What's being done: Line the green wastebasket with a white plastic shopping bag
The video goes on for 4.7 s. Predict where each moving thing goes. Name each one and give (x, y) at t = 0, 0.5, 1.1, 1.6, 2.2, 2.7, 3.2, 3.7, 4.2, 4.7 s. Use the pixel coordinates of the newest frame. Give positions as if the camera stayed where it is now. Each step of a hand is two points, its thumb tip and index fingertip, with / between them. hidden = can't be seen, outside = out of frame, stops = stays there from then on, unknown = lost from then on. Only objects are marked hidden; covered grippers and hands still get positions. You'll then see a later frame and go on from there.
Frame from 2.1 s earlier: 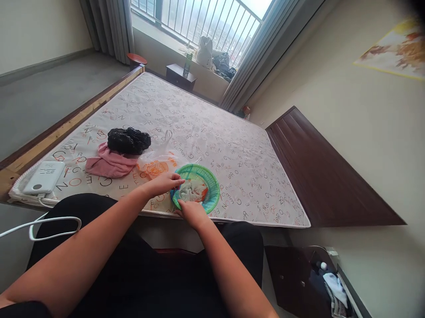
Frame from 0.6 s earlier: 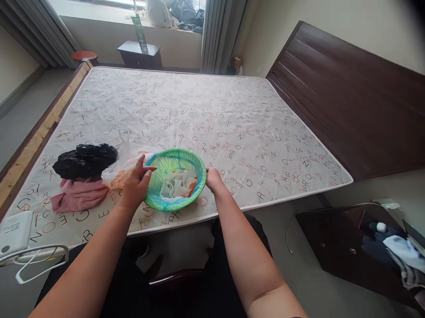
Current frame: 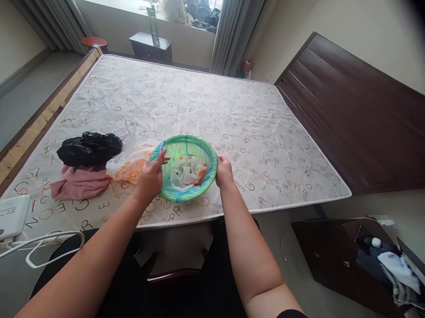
blue drawstring trash bag: (185, 169) (181, 177) (190, 166) (185, 157) (192, 170) (198, 180) (190, 187) (200, 183) (197, 190) (196, 188)
left hand: (162, 168)/(167, 151) (184, 180)/(196, 166) (157, 158)/(155, 144) (134, 132)/(146, 127) (125, 123)/(145, 130) (197, 168)/(201, 153) (192, 165)/(200, 160) (206, 192)/(205, 183) (201, 182)/(197, 181) (201, 181)/(195, 188)
right hand: (214, 153)/(214, 158) (200, 155)/(202, 156) (222, 145)/(226, 138) (236, 136)/(231, 124) (233, 150)/(233, 143) (214, 155)/(217, 139) (200, 164)/(205, 147) (190, 179)/(179, 164) (197, 169)/(188, 162) (196, 171)/(185, 168)

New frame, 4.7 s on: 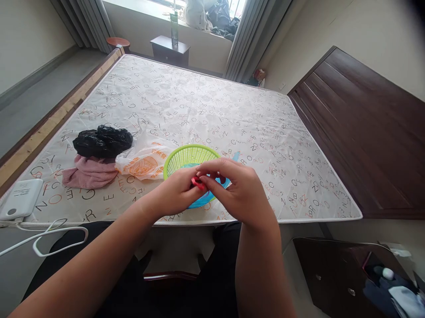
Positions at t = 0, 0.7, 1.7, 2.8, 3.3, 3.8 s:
blue drawstring trash bag: (204, 192) (205, 187) (194, 181) (209, 177) (193, 182) (226, 154)
left hand: (209, 185)/(201, 192) (208, 171)/(212, 178) (201, 162)/(199, 162) (186, 171)/(189, 174) (163, 152)/(175, 150) (121, 143)/(120, 143)
right hand: (206, 176)/(195, 171) (223, 153)/(221, 160) (204, 171)/(205, 169) (275, 151)/(274, 155) (209, 175)/(203, 166) (267, 143)/(266, 134)

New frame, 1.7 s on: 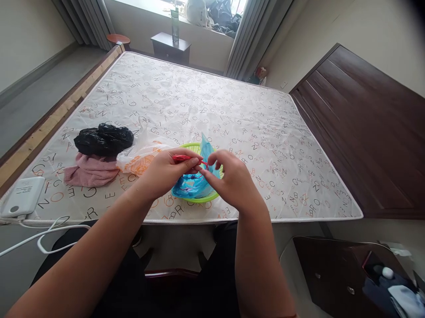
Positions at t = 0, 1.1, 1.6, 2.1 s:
blue drawstring trash bag: (196, 179) (210, 176) (194, 181) (228, 153)
left hand: (203, 160)/(201, 161) (187, 170)/(191, 173) (164, 150)/(176, 148) (122, 141)/(121, 141)
right hand: (206, 170)/(207, 167) (277, 150)/(276, 154) (210, 174)/(205, 164) (270, 141)/(269, 133)

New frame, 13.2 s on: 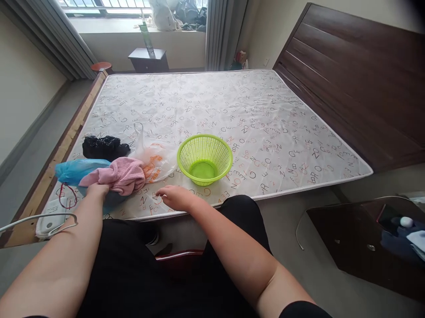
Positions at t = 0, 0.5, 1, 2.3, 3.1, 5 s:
white shopping bag with orange print: (153, 161) (153, 161) (153, 161) (197, 147) (204, 154) (201, 160)
right hand: (163, 198)/(155, 197) (164, 202)/(157, 202) (163, 206)/(158, 204) (225, 150)/(238, 134) (217, 162)/(216, 160) unknown

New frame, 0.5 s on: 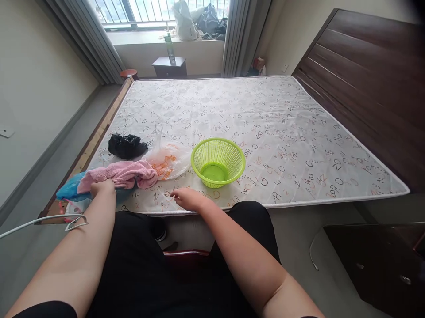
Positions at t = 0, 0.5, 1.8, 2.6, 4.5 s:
white shopping bag with orange print: (166, 162) (166, 162) (211, 148) (216, 156) (214, 162)
right hand: (176, 199)/(170, 198) (175, 202)/(170, 200) (240, 153)/(254, 138) (230, 165)/(229, 163) unknown

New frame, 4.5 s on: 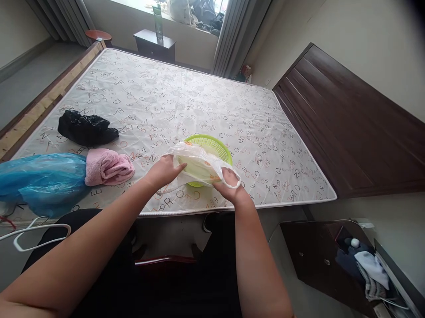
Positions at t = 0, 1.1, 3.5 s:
green plastic wastebasket: (206, 160) (206, 160) (183, 189)
white shopping bag with orange print: (199, 163) (197, 166) (200, 184)
left hand: (185, 163)/(175, 157) (173, 168)/(172, 152) (174, 175)/(174, 159)

